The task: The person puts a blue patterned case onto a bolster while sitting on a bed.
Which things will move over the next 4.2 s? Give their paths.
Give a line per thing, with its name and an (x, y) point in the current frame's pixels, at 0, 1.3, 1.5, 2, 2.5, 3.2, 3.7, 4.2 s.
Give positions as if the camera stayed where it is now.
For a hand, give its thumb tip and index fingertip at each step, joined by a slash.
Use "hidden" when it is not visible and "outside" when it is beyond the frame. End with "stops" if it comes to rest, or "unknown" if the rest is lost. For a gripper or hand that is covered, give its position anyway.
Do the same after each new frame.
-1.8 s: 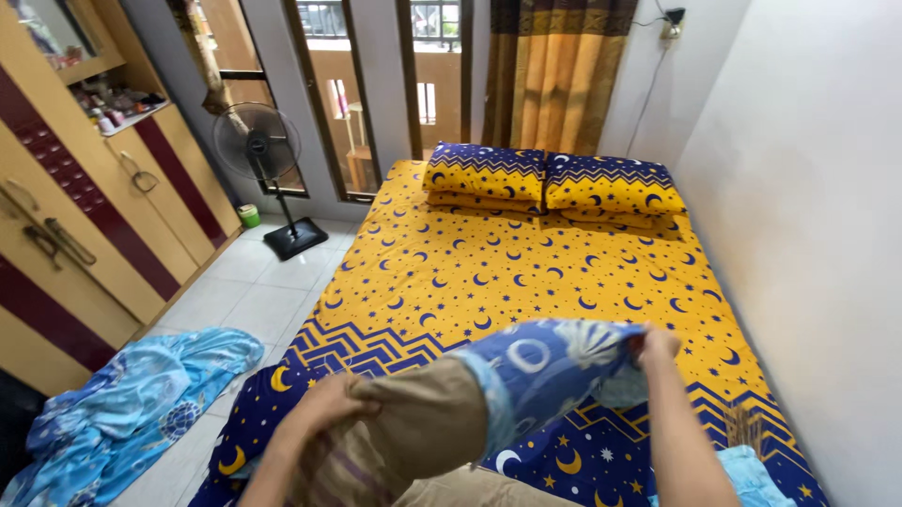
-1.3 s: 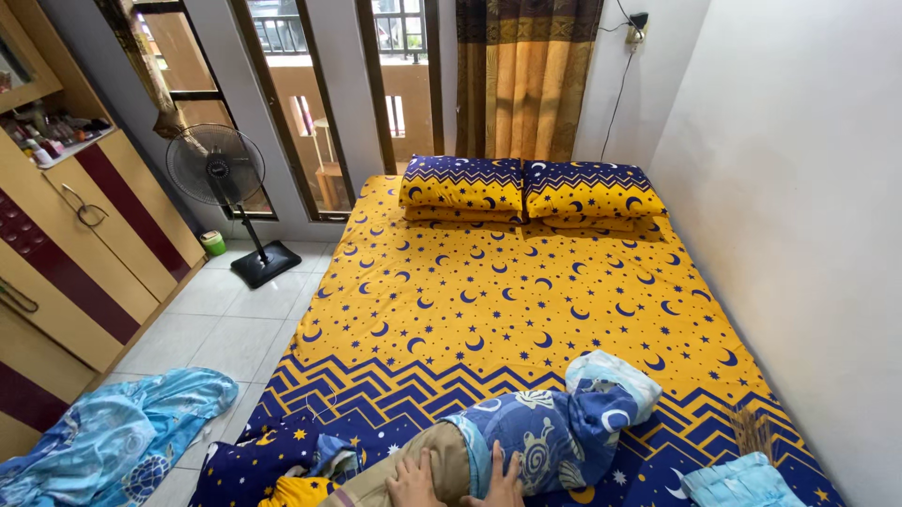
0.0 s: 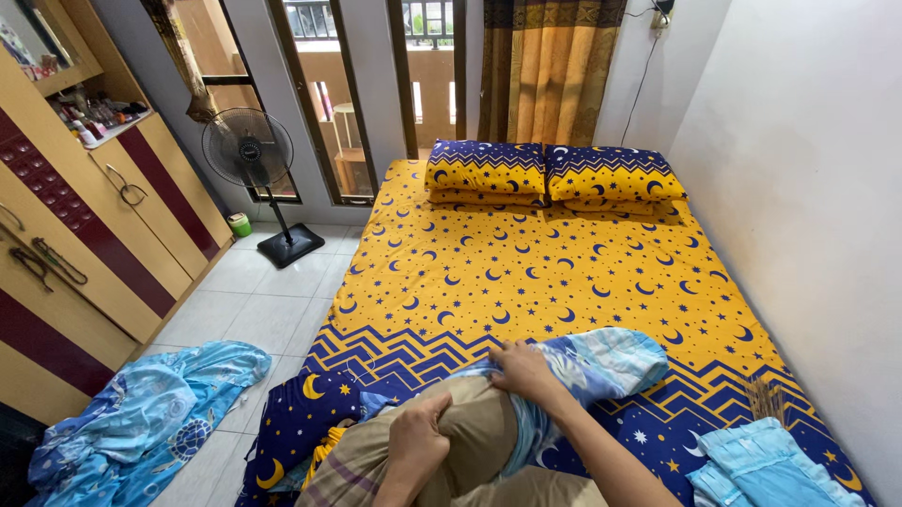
tan striped bolster: (440, 437) (529, 367) (523, 358) (539, 358) (546, 341) (552, 390) (560, 427) (544, 453)
blue turtle and shell patterned bolster case: (578, 373) (570, 439) (558, 439) (569, 423) (550, 410) (550, 489) outside outside
left hand: (435, 430)/(447, 412) (518, 423)/(500, 409) (507, 411)/(488, 400) (510, 403)/(503, 410) (502, 364)/(495, 368) (536, 475)/(512, 430) outside/(494, 461) outside
right hand: (493, 377)/(491, 358) (566, 403)/(565, 397) (534, 412)/(551, 388) (579, 401)/(580, 408) (577, 394)/(577, 399) (553, 462)/(552, 433) outside/(561, 458) outside

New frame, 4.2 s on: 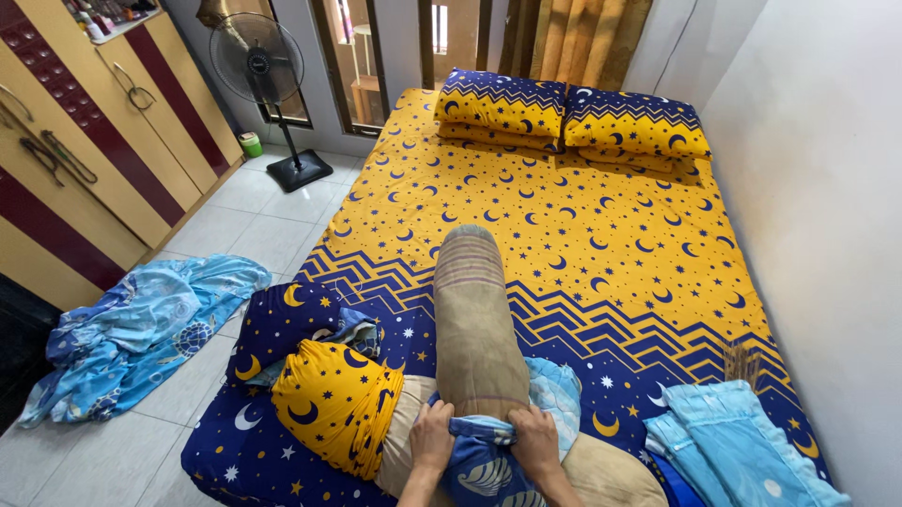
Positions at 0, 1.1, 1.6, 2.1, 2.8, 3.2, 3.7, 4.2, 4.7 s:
tan striped bolster: (479, 355) (457, 348) (456, 333) (424, 326) (434, 344) stops
blue turtle and shell patterned bolster case: (490, 453) (484, 432) (475, 414) (676, 450) (682, 399) (612, 385) (829, 223) (617, 388) (657, 394)
left hand: (445, 423)/(449, 415) (488, 380)/(446, 337) (446, 351)/(401, 342) (388, 319)/(370, 309) (579, 451)/(588, 404) (582, 301)/(582, 295) (651, 178)/(672, 134) (574, 318)/(577, 314) (508, 406)/(531, 392)
right hand: (515, 433)/(512, 424) (474, 479)/(491, 426) (511, 427)/(520, 410) (848, 443)/(834, 409) (840, 326)/(802, 295) (745, 393)/(753, 327) outside (719, 375)/(719, 374) outside

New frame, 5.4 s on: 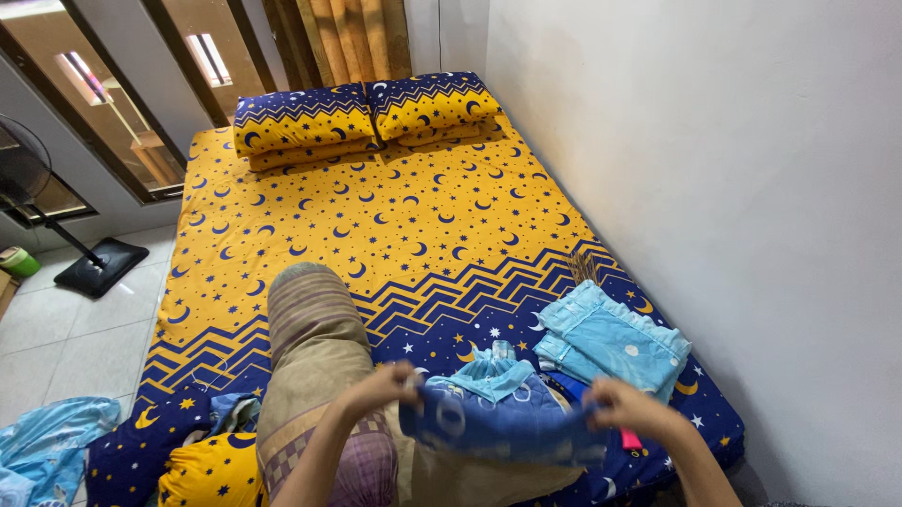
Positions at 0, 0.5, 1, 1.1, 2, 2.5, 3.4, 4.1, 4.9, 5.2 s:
tan striped bolster: (318, 377) (318, 377) (337, 368) (340, 363) (243, 410) stops
blue turtle and shell patterned bolster case: (500, 411) (497, 400) (606, 271) (628, 267) hidden hidden hidden hidden hidden hidden
navy moon and star bolster case: (148, 434) (148, 434) (148, 434) (148, 434) (148, 434) (136, 445) (105, 449) outside (169, 443) (135, 430)
left hand: (420, 402)/(424, 388) (449, 397)/(431, 399) (377, 287)/(352, 265) (328, 274)/(297, 252) (22, 443)/outside outside (8, 373)/(14, 362) outside (94, 426)/(96, 416) (82, 398)/outside
right hand: (593, 426)/(586, 414) (534, 388)/(543, 384) (629, 251)/(628, 250) (631, 251)/(630, 253) (263, 320)/(275, 308) (145, 405)/(145, 397) (43, 415)/(74, 389) outside (165, 424)/(130, 389) (115, 390)/(86, 383)

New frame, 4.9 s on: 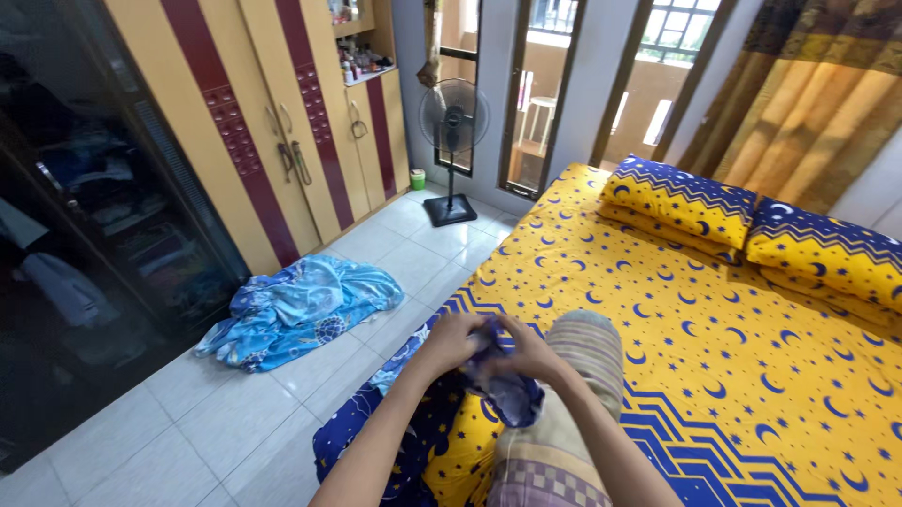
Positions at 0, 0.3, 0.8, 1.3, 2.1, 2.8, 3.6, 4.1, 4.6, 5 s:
navy moon and star bolster case: (482, 377) (500, 364) (496, 378) (631, 385) (618, 360) (594, 320) (573, 308) (572, 310) (566, 317) (528, 300)
left hand: (484, 337)/(486, 330) (517, 324)/(489, 284) (464, 281)/(478, 278) (599, 277)/(611, 271) (596, 293)/(594, 285) (574, 318)/(575, 304) (559, 307)/(568, 304) (552, 318)/(560, 310) (554, 334)/(564, 335) (540, 312)/(543, 307)
right hand: (495, 365)/(495, 324) (505, 324)/(496, 305) (531, 331)/(533, 318) (636, 316)/(637, 300) (627, 327)/(639, 304) (621, 309)/(631, 274) (610, 323)/(620, 292) (607, 327)/(608, 308) (587, 309)/(595, 294) (569, 325)/(584, 298)

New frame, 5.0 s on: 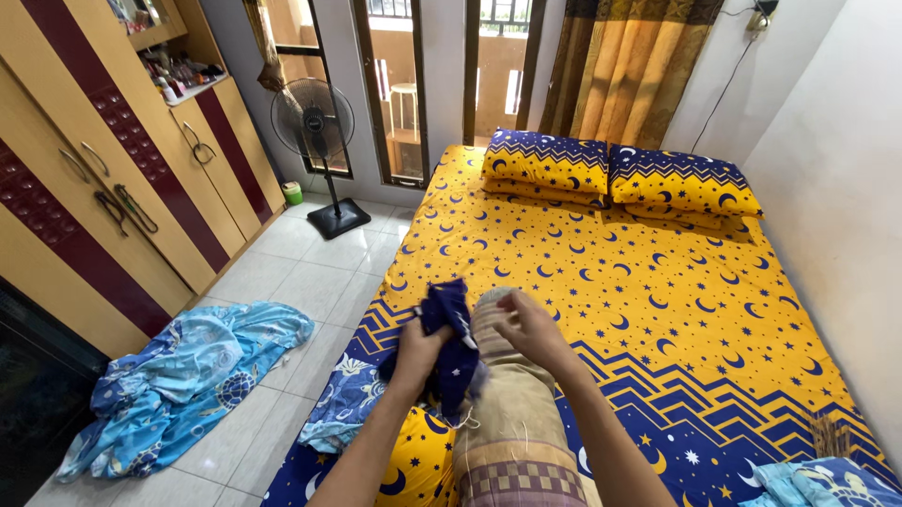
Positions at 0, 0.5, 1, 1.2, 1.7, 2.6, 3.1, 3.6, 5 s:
tan striped bolster: (514, 415) (514, 415) (511, 407) (517, 413) (591, 429) (572, 415) (574, 447) (533, 485) (476, 377)
navy moon and star bolster case: (444, 349) (427, 371) (400, 363) (387, 363) (403, 336) (431, 354) (486, 348) (472, 388) (426, 201)
left hand: (456, 329)/(458, 321) (422, 349)/(432, 346) (395, 343)/(404, 348) (393, 341)/(400, 349) (396, 326)/(399, 324) (402, 334)/(423, 336) (499, 318)/(514, 327) (496, 394)/(490, 388) (445, 205)/(457, 185)
right hand: (489, 333)/(495, 300) (447, 339)/(452, 333) (466, 379)/(489, 364) (482, 402)/(504, 375) (609, 437)/(596, 404) (565, 386)/(569, 363) (592, 466)/(594, 417) (560, 437)/(569, 407) (501, 213)/(504, 203)

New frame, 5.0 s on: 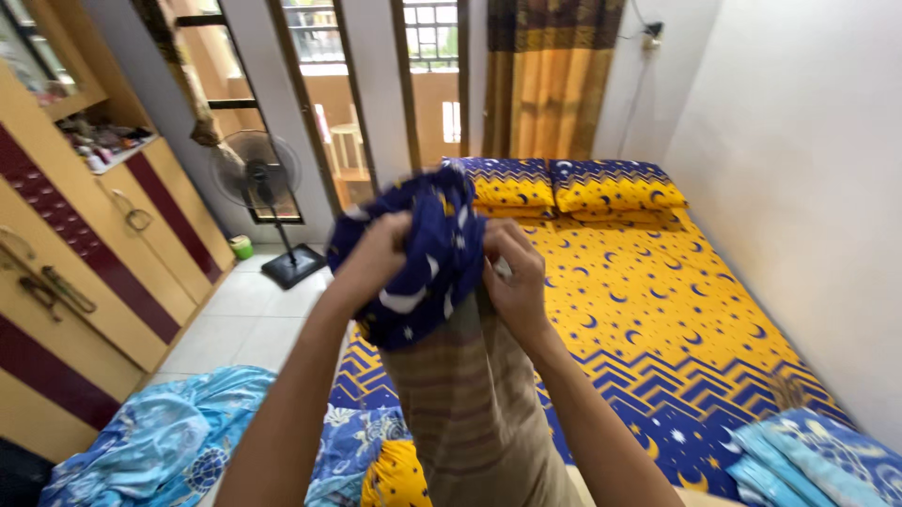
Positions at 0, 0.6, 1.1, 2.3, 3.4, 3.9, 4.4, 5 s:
tan striped bolster: (472, 408) (471, 447) (480, 467) (482, 492) (494, 485) (541, 441) (573, 420) (553, 417)
navy moon and star bolster case: (411, 253) (447, 354) (435, 376) (471, 399) (522, 391) (528, 404) (542, 387) (574, 331)
left hand: (428, 254)/(435, 235) (433, 345)/(437, 339) (412, 368)/(417, 358) (458, 374)/(454, 351) (467, 339)/(484, 344) (470, 343)/(485, 342) (524, 352)/(537, 355) (471, 374)/(468, 372)
right hand: (480, 255)/(482, 246) (502, 333)/(500, 325) (487, 341)/(493, 337) (481, 427)/(482, 404) (547, 385)/(536, 358) (593, 426)/(574, 405) (610, 412)/(598, 394) (609, 289)/(595, 288)

